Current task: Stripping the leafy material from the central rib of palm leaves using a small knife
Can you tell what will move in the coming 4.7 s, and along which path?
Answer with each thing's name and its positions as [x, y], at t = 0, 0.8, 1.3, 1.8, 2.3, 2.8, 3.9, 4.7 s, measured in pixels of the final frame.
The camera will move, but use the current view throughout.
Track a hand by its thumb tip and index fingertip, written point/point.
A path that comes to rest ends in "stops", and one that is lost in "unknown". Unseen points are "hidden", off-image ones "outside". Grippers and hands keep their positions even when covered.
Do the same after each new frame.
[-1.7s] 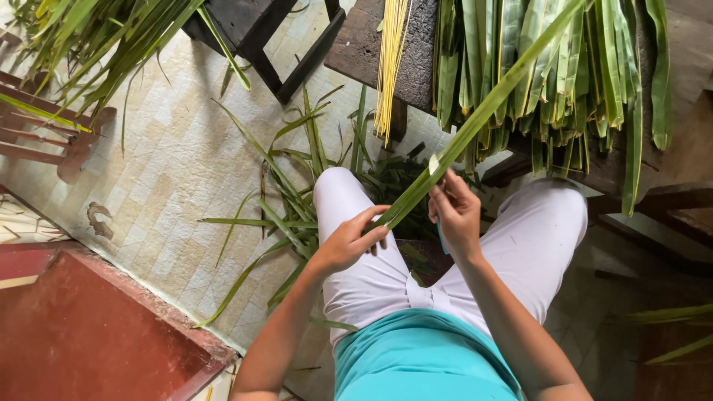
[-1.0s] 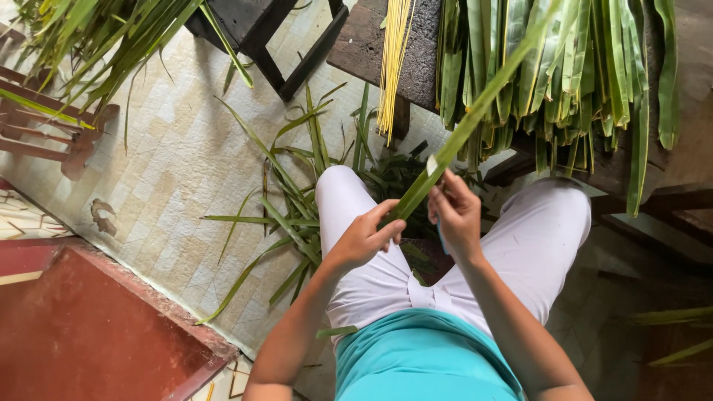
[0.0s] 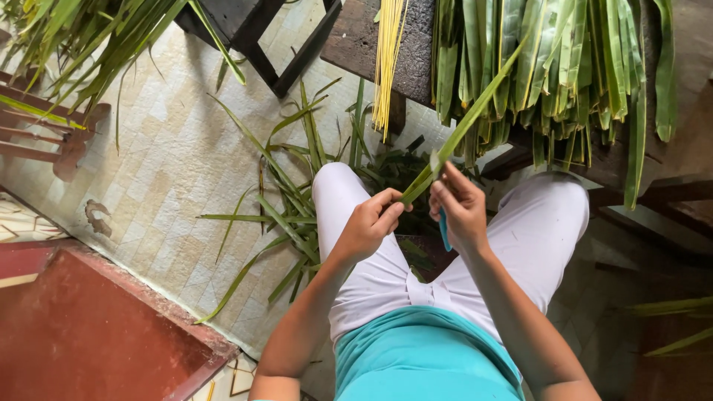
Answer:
small knife with blue handle: [440, 202] [495, 159] [484, 155] [420, 224] [430, 214] [454, 203] [450, 211] [489, 190]
long green palm leaf with central rib: [462, 128] [413, 169] [372, 131] [405, 169] [430, 152] [424, 168] [433, 179] [423, 197]
left hand: [399, 206]/[409, 211] [346, 225]/[350, 230] [352, 170]/[358, 172] [395, 191]/[402, 208] [392, 210]/[390, 236] [373, 228]/[382, 245] [399, 228]/[405, 228] [386, 233]/[395, 242]
right hand: [433, 185]/[444, 156] [499, 132]/[514, 104] [474, 157]/[494, 124] [411, 206]/[408, 175] [423, 195]/[420, 165] [450, 173]/[452, 140] [445, 189]/[445, 161] [495, 160]/[502, 129]

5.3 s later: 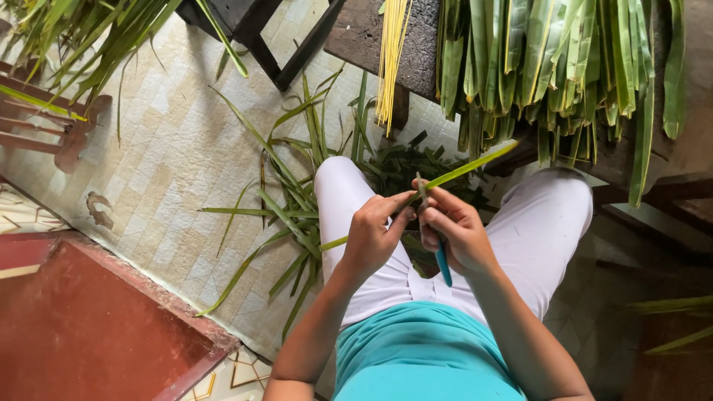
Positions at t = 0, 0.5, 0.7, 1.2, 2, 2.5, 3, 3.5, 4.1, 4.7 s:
small knife with blue handle: [432, 231] [431, 241] [428, 245] [428, 242] [433, 230] [459, 206] [476, 166] [425, 237] [453, 205] [425, 236]
long green palm leaf with central rib: [421, 190] [421, 188] [431, 185] [430, 185] [413, 199] [403, 209] [382, 200] [400, 196] [388, 210] [393, 196]
left hand: [411, 209]/[416, 193] [412, 198]/[412, 183] [411, 199]/[415, 180] [402, 199]/[415, 188] [414, 198]/[414, 190] [394, 218]/[396, 210] [369, 214]/[372, 206] [398, 202]/[400, 191] [380, 220]/[383, 212] [389, 199]/[391, 188]
right hand: [428, 210]/[423, 179] [422, 224]/[421, 180] [421, 225]/[420, 180] [422, 221]/[420, 180] [427, 211]/[425, 181] [460, 173]/[456, 142] [463, 154]/[474, 119] [414, 218]/[408, 187] [445, 178]/[444, 147] [413, 219]/[410, 183]

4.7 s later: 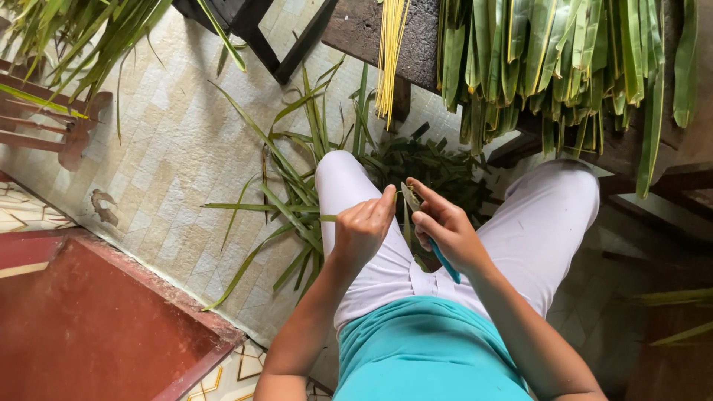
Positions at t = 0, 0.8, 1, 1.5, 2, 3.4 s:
small knife with blue handle: [428, 233] [423, 225] [431, 220] [460, 198] [432, 233] [430, 239]
long green palm leaf with central rib: [396, 193] [405, 174] [406, 185] [396, 196] [400, 193] [408, 200]
left hand: [391, 196]/[393, 184] [392, 180]/[402, 168] [391, 186]/[402, 174] [384, 205]/[387, 193] [398, 197]/[404, 205] [409, 195]/[415, 212]
right hand: [415, 216]/[412, 179] [413, 200]/[412, 172] [422, 196]/[421, 167] [453, 167]/[457, 136] [424, 218]/[429, 176] [423, 225]/[418, 189]

